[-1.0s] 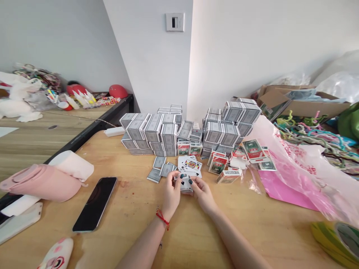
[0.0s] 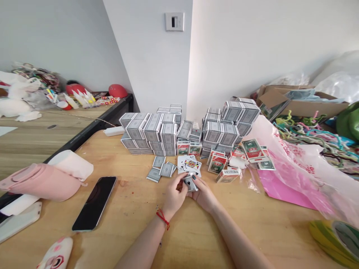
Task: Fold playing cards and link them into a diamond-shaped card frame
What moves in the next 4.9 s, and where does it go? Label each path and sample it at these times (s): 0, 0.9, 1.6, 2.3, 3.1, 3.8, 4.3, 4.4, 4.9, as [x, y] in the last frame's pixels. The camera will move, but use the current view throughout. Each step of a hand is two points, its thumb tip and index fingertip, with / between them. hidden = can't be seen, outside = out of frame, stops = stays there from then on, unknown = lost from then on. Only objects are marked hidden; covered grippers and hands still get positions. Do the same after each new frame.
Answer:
left hand: [185, 183]/[189, 174] [180, 178]/[180, 175] [188, 184]/[186, 174] [188, 190]/[189, 173] [187, 193]/[189, 175] [190, 191]/[190, 174] stops
right hand: [193, 179]/[188, 176] [192, 181]/[187, 178] [202, 176]/[194, 171] [194, 179]/[192, 171] [195, 179]/[195, 171] [191, 180]/[193, 172] stops

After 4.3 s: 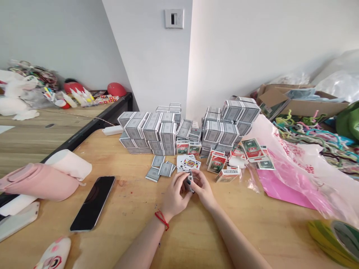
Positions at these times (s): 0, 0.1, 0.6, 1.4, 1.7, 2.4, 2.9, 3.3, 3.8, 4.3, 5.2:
left hand: [189, 191]/[190, 174] [190, 191]/[190, 174] [190, 192]/[189, 175] [191, 193]/[190, 176] [192, 194]/[191, 178] [192, 195]/[192, 179] [193, 196]/[194, 181] [191, 193]/[190, 176] [191, 192]/[189, 176] [192, 193]/[190, 176] [185, 183]/[187, 172]
right hand: [191, 181]/[191, 173] [191, 181]/[191, 173] [191, 182]/[191, 173] [193, 184]/[187, 176] [193, 185]/[187, 177] [192, 187]/[186, 178] [192, 188]/[188, 176] [192, 183]/[187, 177] [191, 182]/[188, 176] [192, 183]/[190, 175] [189, 193]/[192, 173]

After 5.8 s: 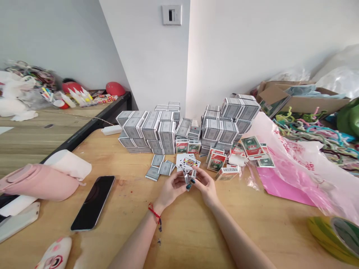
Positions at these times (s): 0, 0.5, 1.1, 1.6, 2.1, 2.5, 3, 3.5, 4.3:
left hand: [189, 187]/[188, 173] [193, 189]/[192, 173] [191, 190]/[190, 173] [186, 185]/[184, 169] [187, 187]/[187, 172] [187, 188]/[188, 172] [183, 183]/[183, 168] [183, 184]/[186, 170] [189, 191]/[193, 175]
right hand: [193, 180]/[193, 168] [195, 183]/[191, 167] [194, 189]/[188, 169] [193, 177]/[185, 174] [193, 177]/[184, 182] [192, 178]/[185, 183] [192, 178]/[184, 177] [191, 179]/[184, 173] [189, 180]/[189, 183]

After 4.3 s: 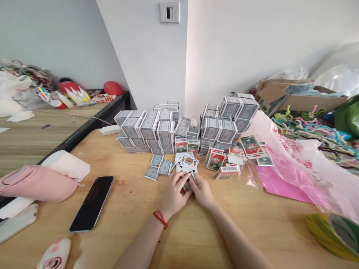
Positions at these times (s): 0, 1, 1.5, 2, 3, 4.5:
black smartphone: [93, 203] [98, 197] [110, 186] [113, 185] [111, 186] [111, 187]
left hand: [189, 190]/[192, 174] [108, 196]/[86, 191] [121, 185]/[97, 180] [122, 179]/[111, 178] [107, 183]/[106, 180] [104, 189]/[104, 184]

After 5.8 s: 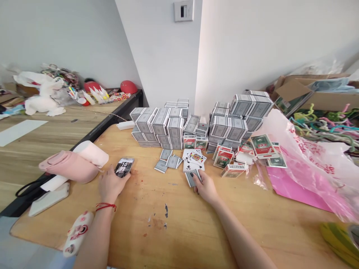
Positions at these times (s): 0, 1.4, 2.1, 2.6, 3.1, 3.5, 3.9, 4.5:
folded grey-backed playing card: [192, 178] [179, 167] [178, 160] [179, 159] [177, 159] [178, 160] [180, 160] [180, 162]
flat face card with grey back: [196, 158] [196, 158] [199, 159] [195, 160] [197, 160] [196, 162] [196, 163] [195, 167]
right hand: [193, 176]/[196, 181] [201, 172]/[198, 173] [205, 164]/[208, 159] [204, 163]/[204, 165] [208, 162]/[204, 162] [203, 164]/[207, 158] [203, 164]/[205, 160] [202, 166]/[201, 163]

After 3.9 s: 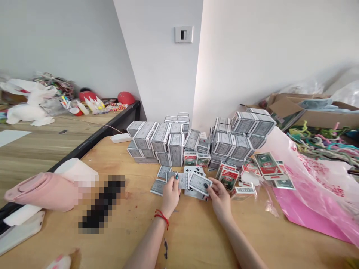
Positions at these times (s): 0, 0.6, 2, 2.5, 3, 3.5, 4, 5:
folded grey-backed playing card: [181, 180] [181, 182] [186, 186] [190, 188] [192, 185] [195, 180] [188, 184] [176, 177]
flat face card with grey back: [200, 184] [198, 188] [200, 192] [199, 192] [199, 188] [201, 184] [195, 188] [185, 178]
folded grey-backed playing card: [173, 178] [173, 178] [173, 178] [173, 178] [173, 178] [176, 176] [183, 180] [199, 188]
left hand: [179, 177]/[180, 185] [179, 180]/[179, 187] [181, 183]/[183, 188] [184, 186]/[187, 188] [180, 182]/[181, 184] [182, 183]/[175, 170] [201, 201]/[194, 179] [177, 178]/[173, 173]
right hand: [208, 186]/[208, 180] [207, 187]/[204, 183] [208, 190]/[205, 185] [206, 191]/[203, 187] [208, 188]/[207, 184] [209, 187]/[209, 190] [205, 189]/[206, 198] [204, 188]/[203, 182]

